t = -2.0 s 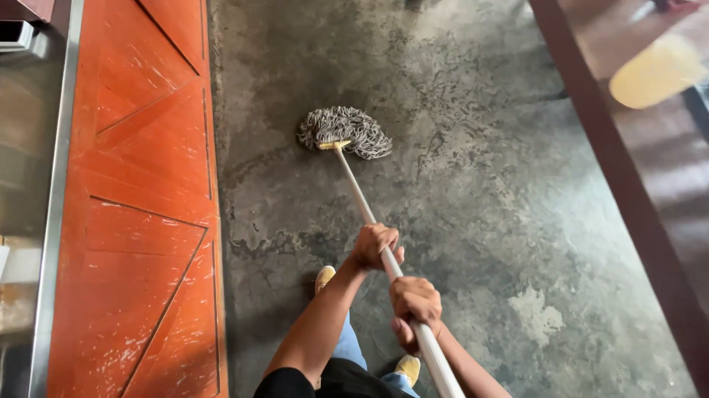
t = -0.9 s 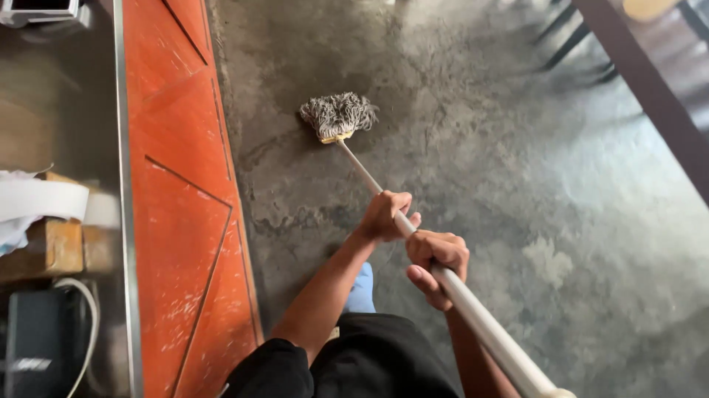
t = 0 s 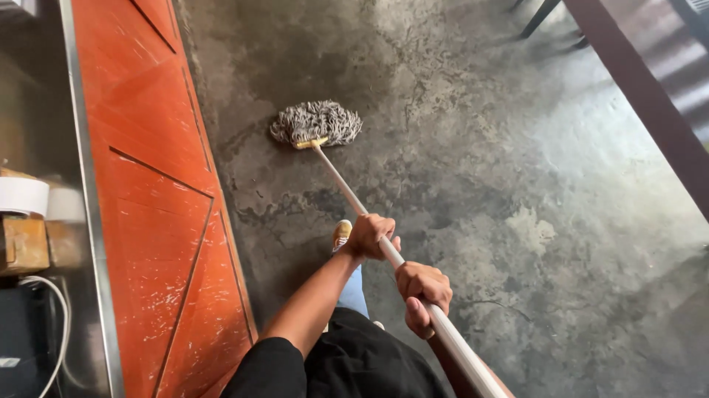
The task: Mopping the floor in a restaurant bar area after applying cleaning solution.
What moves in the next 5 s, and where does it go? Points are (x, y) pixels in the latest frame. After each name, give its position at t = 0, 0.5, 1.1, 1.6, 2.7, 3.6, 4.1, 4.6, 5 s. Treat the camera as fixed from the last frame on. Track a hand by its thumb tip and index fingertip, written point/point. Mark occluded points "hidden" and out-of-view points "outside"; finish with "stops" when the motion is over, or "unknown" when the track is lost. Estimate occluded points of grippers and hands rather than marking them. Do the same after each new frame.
gray string mop with white handle: (354, 203) (346, 128) (292, 57) (321, 100) (407, 202) (405, 72) (384, 113) (334, 233) (290, 206)
left hand: (397, 239)/(383, 236) (388, 167)/(373, 168) (335, 102)/(319, 103) (378, 144)/(356, 147) (423, 262)/(411, 250) (421, 138)/(407, 127) (411, 169)/(395, 157) (404, 260)/(380, 258) (358, 245)/(340, 243)
right hand: (410, 299)/(417, 300) (395, 181)/(406, 189) (308, 98)/(322, 102) (337, 173)/(360, 175) (414, 313)/(425, 320) (412, 106)/(418, 121) (415, 198)/(416, 184) (470, 348)/(445, 310) (356, 297)/(379, 283)

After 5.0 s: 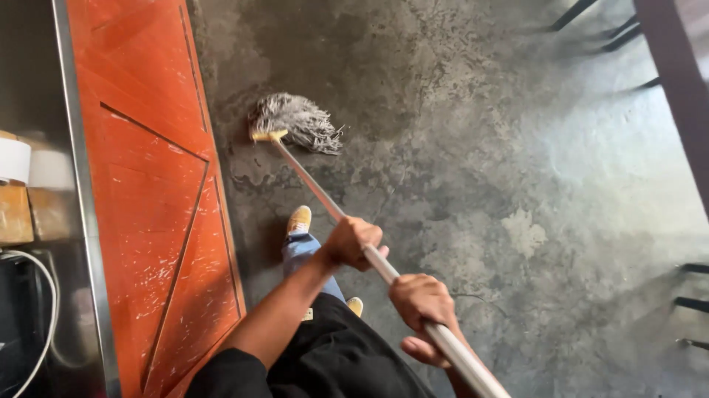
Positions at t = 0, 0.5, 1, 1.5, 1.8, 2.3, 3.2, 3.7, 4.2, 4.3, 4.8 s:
gray string mop with white handle: (331, 208) (261, 57) outside outside (206, 33) (230, 200) (178, 3) (158, 3) (206, 181) (213, 194) (233, 174)
left hand: (387, 251)/(369, 245) (325, 106)/(308, 105) outside (251, 5)/outside (276, 89)/(258, 82) (309, 227)/(287, 223) (254, 73)/(236, 68) (245, 55)/(225, 53) (274, 233)/(251, 219) (279, 245)/(258, 232) (285, 235)/(269, 224)
right hand: (405, 343)/(423, 324) (303, 111)/(326, 118) outside outside (220, 95)/(243, 105) (251, 328)/(284, 321) (182, 58)/(202, 75) (169, 54)/(192, 73) (180, 306)/(207, 311) (191, 333)/(218, 331) (218, 314)/(242, 309)

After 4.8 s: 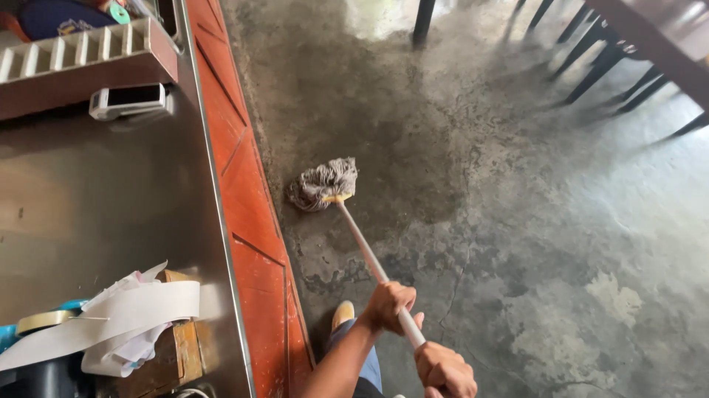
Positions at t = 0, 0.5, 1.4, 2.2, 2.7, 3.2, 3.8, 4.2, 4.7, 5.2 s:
gray string mop with white handle: (374, 265) (340, 157) (321, 107) (404, 233) (367, 158) (348, 86) (385, 117) (481, 210) (479, 198) (463, 111)
left hand: (419, 317)/(402, 309) (385, 207)/(367, 204) (358, 155)/(343, 148) (436, 290)/(421, 284) (398, 208)/(385, 204) (378, 138)/(365, 134) (421, 161)/(402, 158) (512, 269)/(491, 256) (486, 254)/(476, 242) (476, 172)/(465, 162)
right hand: (426, 389)/(436, 385) (372, 218)/(384, 231) (338, 142)/(347, 149) (461, 337)/(464, 349) (396, 224)/(406, 242) (362, 116)/(372, 131) (412, 161)/(425, 159) (525, 314)/(558, 310) (490, 283)/(511, 284) (485, 144)/(493, 154)

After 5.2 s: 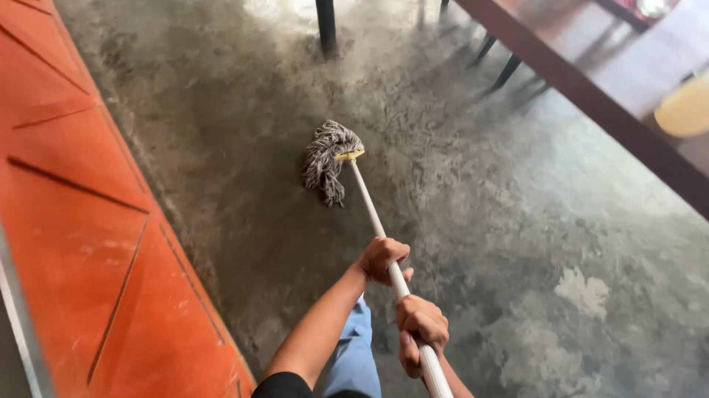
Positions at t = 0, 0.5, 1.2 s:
gray string mop with white handle: (377, 223) (332, 91) (356, 120)
left hand: (408, 270)/(394, 259) (359, 137)/(351, 133) (375, 171)/(365, 157)
right hand: (402, 332)/(414, 334) (330, 124)/(340, 131) (364, 184)/(376, 181)

